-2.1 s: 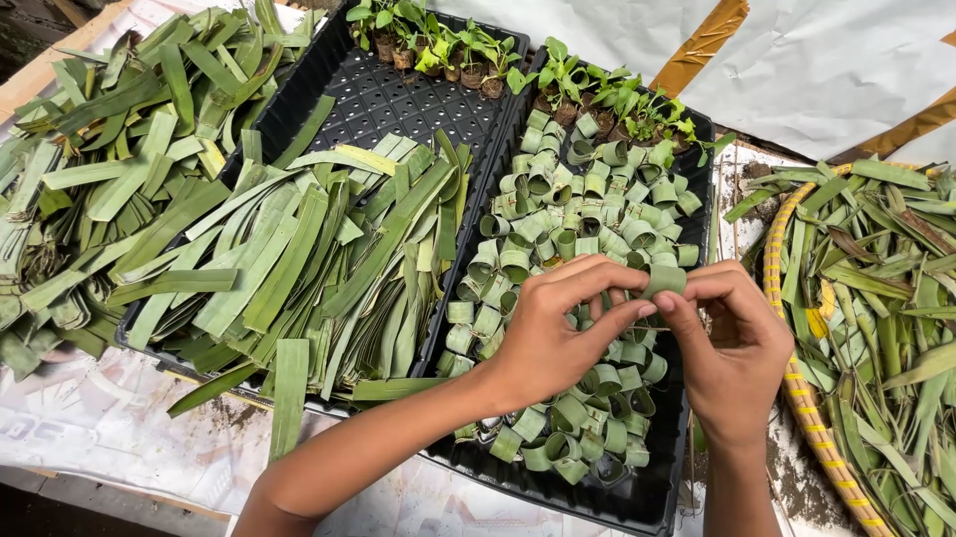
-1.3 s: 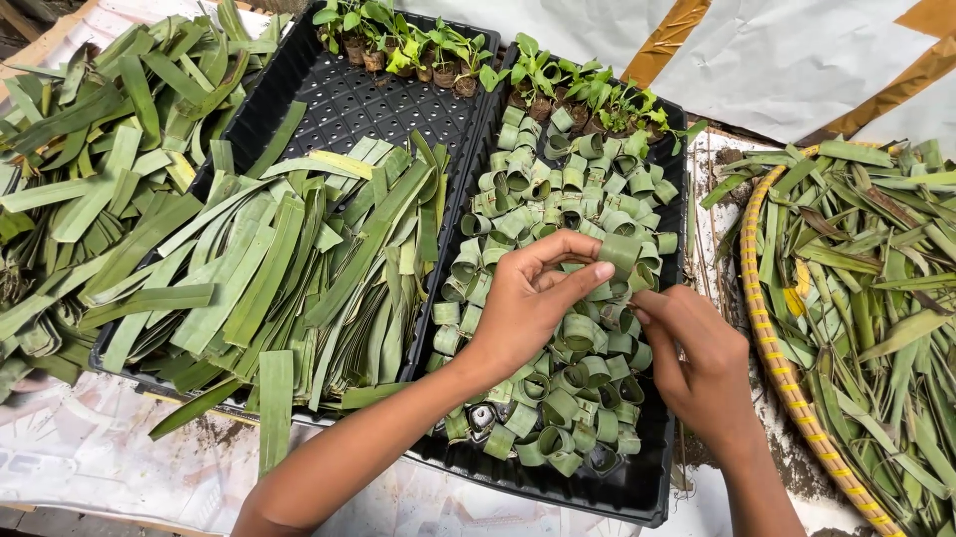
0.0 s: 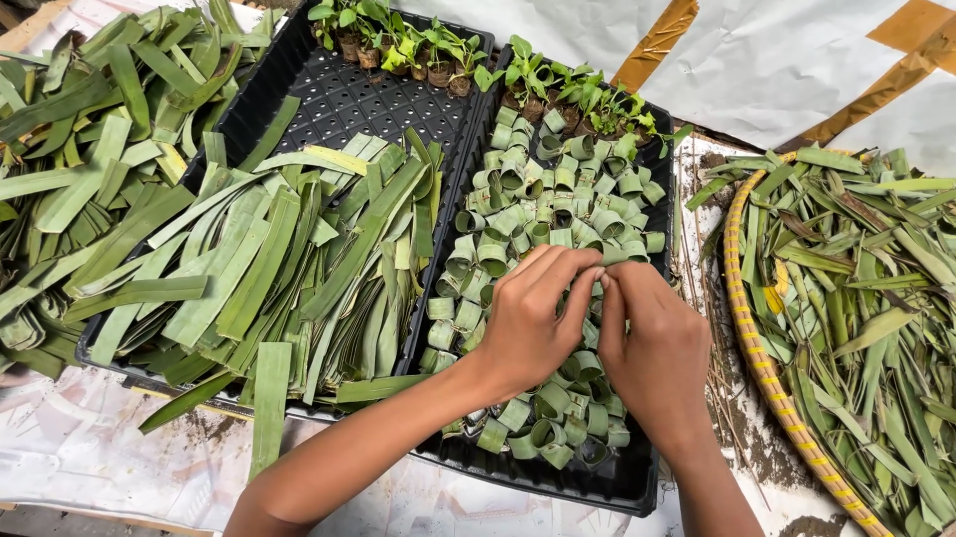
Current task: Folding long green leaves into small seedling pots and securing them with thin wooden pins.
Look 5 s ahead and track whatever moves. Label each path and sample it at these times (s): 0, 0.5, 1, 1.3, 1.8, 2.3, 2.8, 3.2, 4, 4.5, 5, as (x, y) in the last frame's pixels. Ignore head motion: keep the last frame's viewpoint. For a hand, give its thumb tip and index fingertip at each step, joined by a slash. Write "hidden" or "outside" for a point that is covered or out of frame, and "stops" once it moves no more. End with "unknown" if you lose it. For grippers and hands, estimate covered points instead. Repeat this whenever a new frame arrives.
green leaf strip rolled into a ring: (600, 263) (607, 266) (605, 274) (606, 279) (607, 282) (615, 273) (620, 278) (615, 265) (621, 282) hidden hidden
left hand: (590, 267)/(602, 268) (597, 258)/(608, 265) (599, 265)/(608, 274) (601, 272)/(610, 278) (601, 271)/(607, 283) (606, 289)/(616, 281) (606, 297)/(610, 285) (605, 283)/(611, 277) (604, 294)/(602, 265) (509, 312)/(529, 297) (391, 330)/(409, 330)
right hand: (613, 277)/(601, 288) (633, 278)/(627, 282) (628, 298)/(627, 289) (629, 291)/(628, 300) (629, 301)/(624, 300) (619, 297)/(616, 293) (621, 298)/(621, 302) (622, 285)/(617, 288) (625, 297)/(626, 295) (613, 303)/(604, 303) (566, 314)/(582, 289)

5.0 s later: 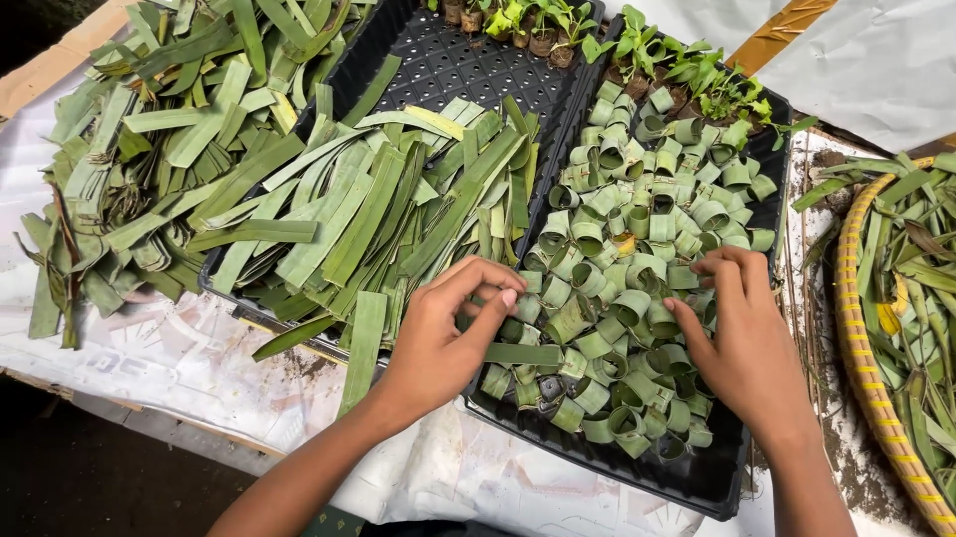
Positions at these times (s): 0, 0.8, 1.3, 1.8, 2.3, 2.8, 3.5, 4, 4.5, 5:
long green leaf strip: hidden hidden hidden hidden (426, 183) (633, 290) (792, 306) (757, 286) (762, 304) (777, 312)
left hand: (504, 293)/(522, 295) (358, 256)/(375, 227) (336, 230)/(338, 194) (363, 248)/(373, 212) (382, 212)/(390, 174) (639, 290)/(653, 287) (762, 315)/(792, 315) (749, 281)/(766, 261) (746, 299)/(787, 261) (749, 316)/(797, 287)
right hand: (670, 302)/(693, 277) (441, 248)/(434, 207) (423, 205)/(408, 187) (403, 190)/(403, 160) (462, 164)/(475, 150) (692, 250)/(683, 262) (814, 306)/(819, 283) (731, 327)/(749, 286) (733, 340)/(781, 319) (757, 324)/(762, 344)

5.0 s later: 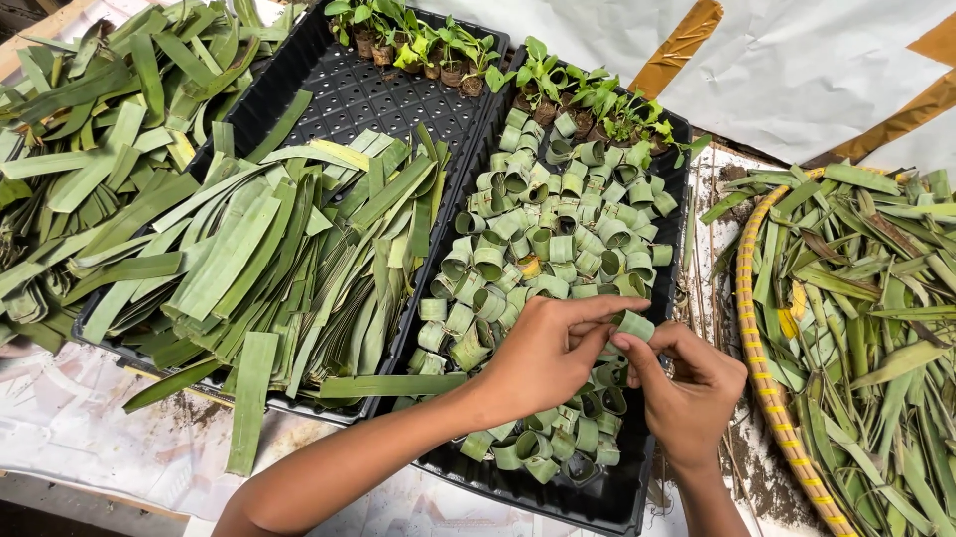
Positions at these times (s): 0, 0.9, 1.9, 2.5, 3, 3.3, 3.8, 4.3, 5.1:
long green leaf strip: (633, 327) (632, 310) (599, 278) (619, 304) (627, 320) (628, 330) (617, 316) (609, 322) (602, 318)
thin wooden stick: hidden hidden (637, 330) (626, 332) (630, 346) (632, 352) (628, 330) (620, 335) (617, 330)
left hand: (607, 333)/(648, 302) (622, 321)/(620, 318) (595, 295)/(590, 293) (611, 326)/(613, 311) (613, 345)/(623, 339) (608, 356)/(630, 353) (608, 310)/(616, 318) (606, 310)/(609, 321) (598, 304)/(602, 314)
right hand: (619, 339)/(626, 360) (647, 316)/(636, 340) (646, 328)/(647, 332) (631, 338)/(621, 334) (641, 353)/(627, 350) (630, 356)/(626, 387) (642, 342)/(635, 336) (629, 341)/(620, 338) (621, 339)/(620, 332)

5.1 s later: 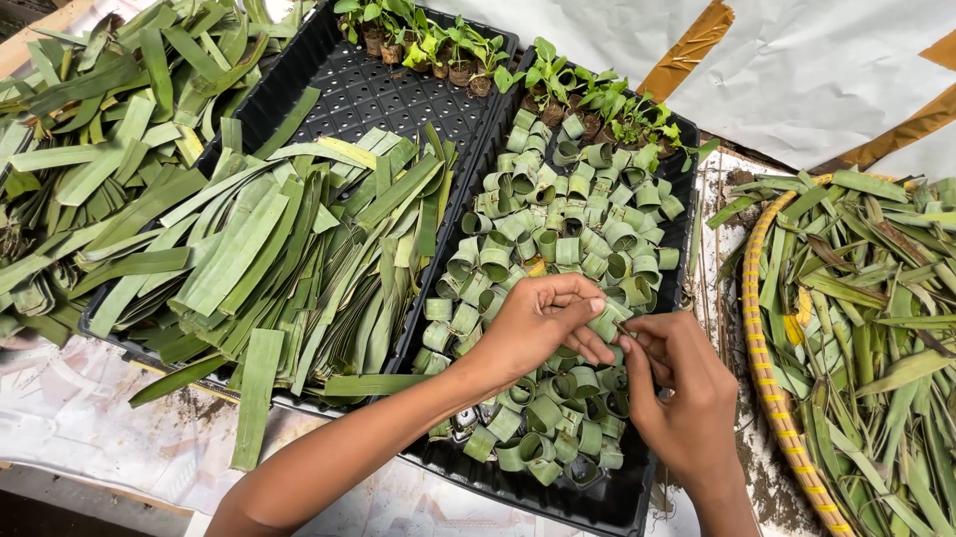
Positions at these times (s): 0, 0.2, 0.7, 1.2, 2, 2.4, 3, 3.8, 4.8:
long green leaf strip: (609, 319) (612, 319) (623, 316) (629, 328) (626, 324) (603, 308) (627, 325) hidden hidden
left hand: (606, 305)/(610, 315) (608, 306)/(611, 318) (620, 332)/(628, 323) (625, 348)/(623, 338) (623, 327)/(628, 335) (604, 312)/(605, 318) (621, 332)/(636, 332) (583, 279)/(609, 278) (282, 317)/(303, 307)
right hand: (629, 340)/(628, 333) (631, 341)/(625, 338) (635, 336)/(629, 336) (633, 355)/(634, 367) (642, 344)/(637, 349) (652, 347)/(644, 353) (638, 336)/(637, 338) (704, 312)/(682, 310) (540, 330)/(531, 309)

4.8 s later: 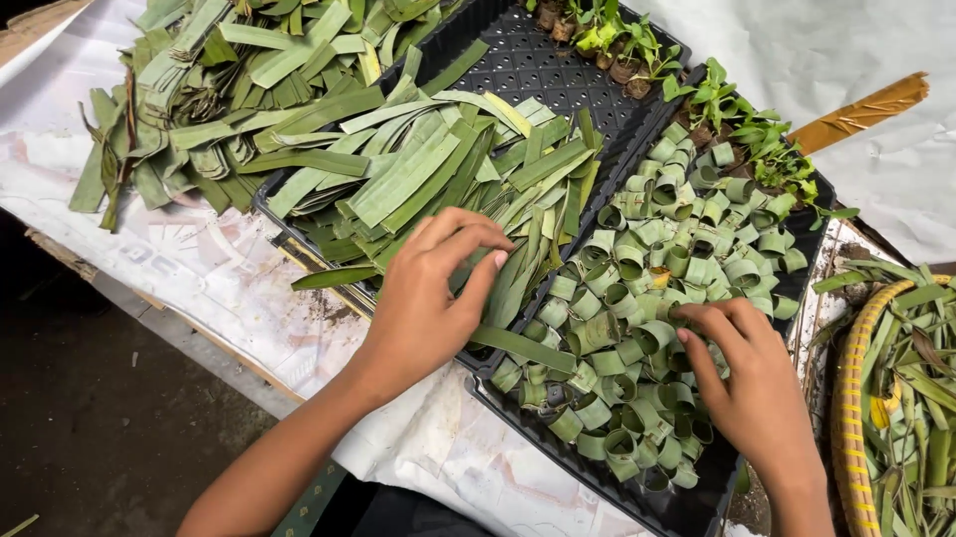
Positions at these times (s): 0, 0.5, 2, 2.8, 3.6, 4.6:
long green leaf strip: hidden hidden (556, 229) (710, 386) (727, 340) (747, 338)
left hand: (497, 253)/(510, 250) (413, 217)/(408, 200) (495, 228)/(505, 208) (716, 380)/(702, 398) (706, 325)/(726, 319) (737, 345)/(747, 318)
right hand: (683, 338)/(675, 316) (536, 227)/(526, 230) (611, 167)/(618, 157) (715, 388)/(729, 380) (733, 363)/(738, 341) (749, 358)/(747, 369)

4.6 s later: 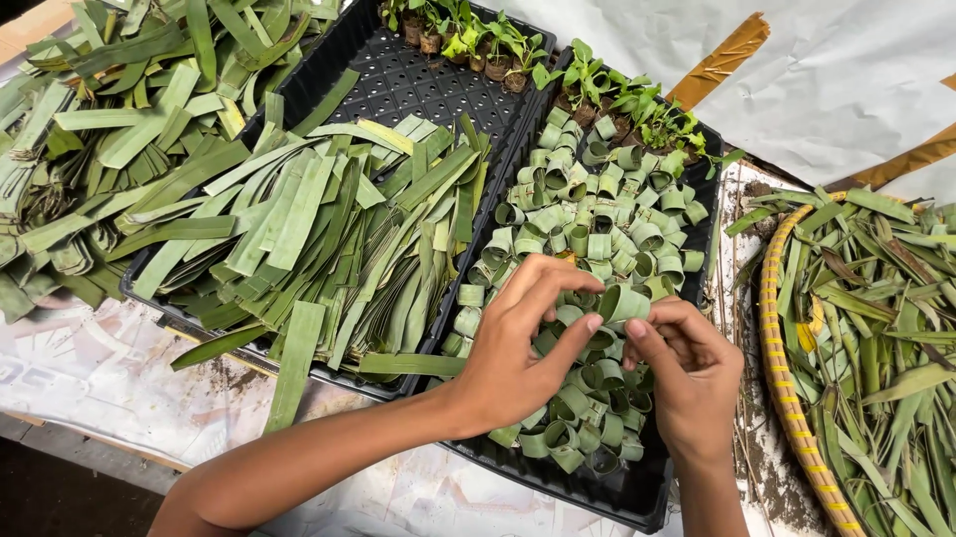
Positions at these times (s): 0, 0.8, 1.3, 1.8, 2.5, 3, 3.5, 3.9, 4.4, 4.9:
long green leaf strip: (624, 306) (620, 314) (609, 289) (606, 280) (614, 280) (610, 285) (600, 296) (610, 287) stops
thin wooden stick: hidden hidden (659, 334) (611, 308) (614, 310) (609, 318) (604, 327) (609, 322) (615, 317) (621, 311)
left hand: (596, 320)/(602, 290) (613, 322)/(614, 316) (600, 302)/(606, 288) (595, 289)/(598, 283) (596, 297)/(595, 286) (598, 307)/(601, 303) (593, 318)/(602, 309) (591, 308)/(604, 299) (594, 313)/(601, 300) (595, 291)/(602, 296)
right hand: (629, 325)/(631, 336) (646, 359)/(653, 340) (677, 351)/(665, 339) (620, 326)/(600, 316) (619, 324)/(600, 311) (609, 331)/(590, 337) (605, 345)/(587, 345) (621, 324)/(615, 312) (616, 322)/(605, 321) (625, 321)/(629, 316)

